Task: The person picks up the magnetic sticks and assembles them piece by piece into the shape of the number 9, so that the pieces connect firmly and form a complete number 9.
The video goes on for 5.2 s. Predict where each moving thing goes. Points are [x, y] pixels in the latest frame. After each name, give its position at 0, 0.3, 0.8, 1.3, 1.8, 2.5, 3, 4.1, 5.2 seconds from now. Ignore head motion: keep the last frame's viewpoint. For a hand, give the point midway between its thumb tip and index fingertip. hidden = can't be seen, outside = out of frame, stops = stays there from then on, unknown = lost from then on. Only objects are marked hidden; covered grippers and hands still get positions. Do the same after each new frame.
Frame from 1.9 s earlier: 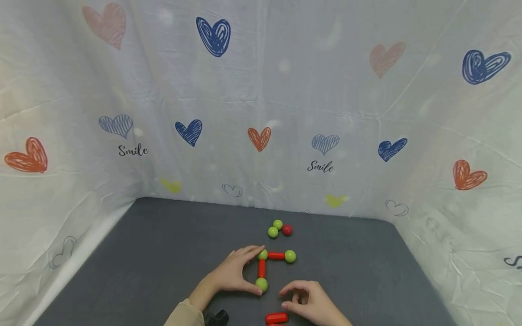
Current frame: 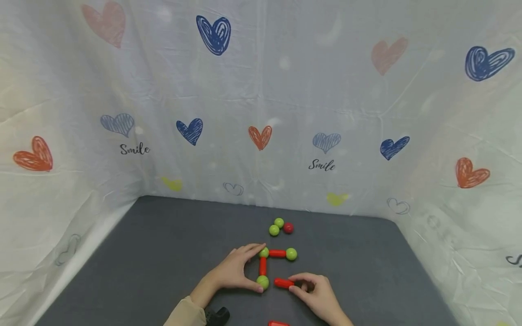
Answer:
red magnetic stick: [278, 323] [278, 323] [278, 323] [278, 323] [278, 323] [279, 324] [281, 321] [306, 261] [305, 265]
right hand: [286, 284] [284, 283] [280, 285] [280, 285] [286, 280] [281, 322] [283, 319] [305, 263] [302, 268]

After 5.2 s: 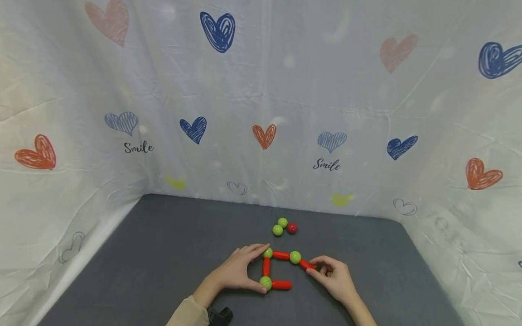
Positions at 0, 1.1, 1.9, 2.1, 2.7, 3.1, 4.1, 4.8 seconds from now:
red magnetic stick: [308, 265] [296, 266] stops
red magnetic ball: [292, 228] [292, 228] [292, 228] [292, 228] [292, 227] [292, 227] [305, 261] [303, 289]
right hand: [306, 268] [292, 269] [301, 255] [300, 243] [293, 225] [290, 226] [301, 261] [301, 289]

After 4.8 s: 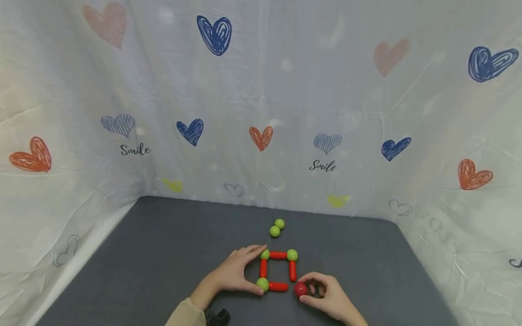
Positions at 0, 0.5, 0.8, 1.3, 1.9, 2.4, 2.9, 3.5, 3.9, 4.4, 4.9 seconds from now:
left hand: [265, 268] [265, 267] [265, 267] [272, 274] [277, 289] [274, 273] [262, 266] stops
right hand: [298, 289] [294, 288] [291, 288] [291, 288] [291, 288] [290, 287] [290, 287] [298, 263] [290, 254] [290, 254] [291, 270]

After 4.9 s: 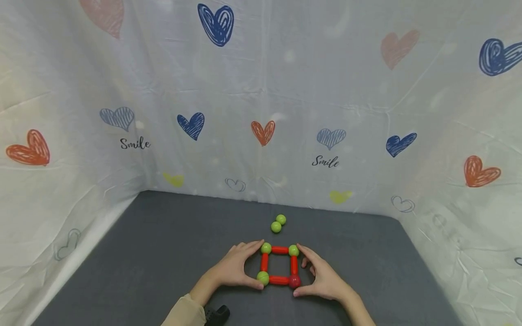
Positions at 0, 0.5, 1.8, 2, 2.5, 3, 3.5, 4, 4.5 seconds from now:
yellow-green magnetic stick: hidden hidden hidden hidden [287, 315] [303, 294] [304, 294] [301, 294] [293, 297]
right hand: [293, 267] [292, 264] [282, 325] outside [286, 316] [301, 297] [302, 297] [298, 299] [293, 302]

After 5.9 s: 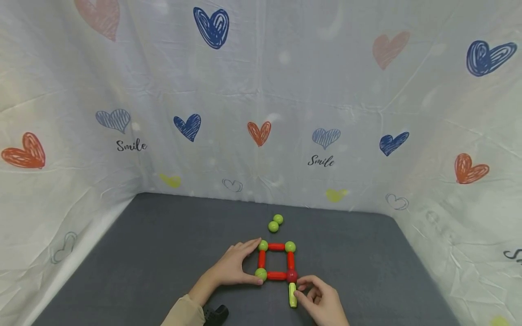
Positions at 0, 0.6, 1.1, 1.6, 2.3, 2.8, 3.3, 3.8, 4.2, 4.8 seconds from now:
green magnetic ball: [278, 219] [278, 219] [278, 219] [278, 218] [279, 219] [289, 228] [296, 271] [300, 308] [296, 315] [295, 313]
left hand: [261, 259] [261, 259] [261, 259] [261, 259] [261, 260] [261, 260] [261, 260] [261, 260] [261, 260] [280, 257]
right hand: [292, 287] [288, 223] [280, 218] [277, 220] [277, 220] [286, 229] [293, 270] [299, 306] stops

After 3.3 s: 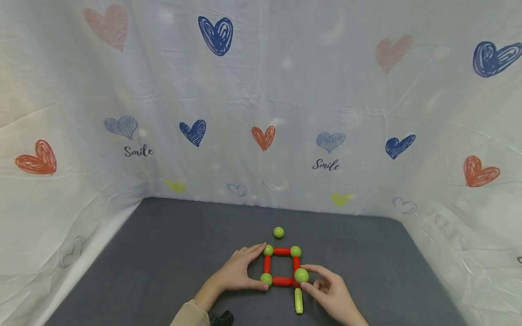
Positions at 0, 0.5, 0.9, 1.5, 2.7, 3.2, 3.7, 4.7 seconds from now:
green magnetic ball: [302, 275] [306, 314] [302, 320] [301, 319] stops
left hand: [266, 264] [266, 264] [266, 264] [285, 262] [299, 302] [282, 249] [265, 263] [266, 264]
right hand: [298, 275] [305, 312] [306, 316] [306, 315] [305, 313] [308, 316] [306, 315] [301, 303]

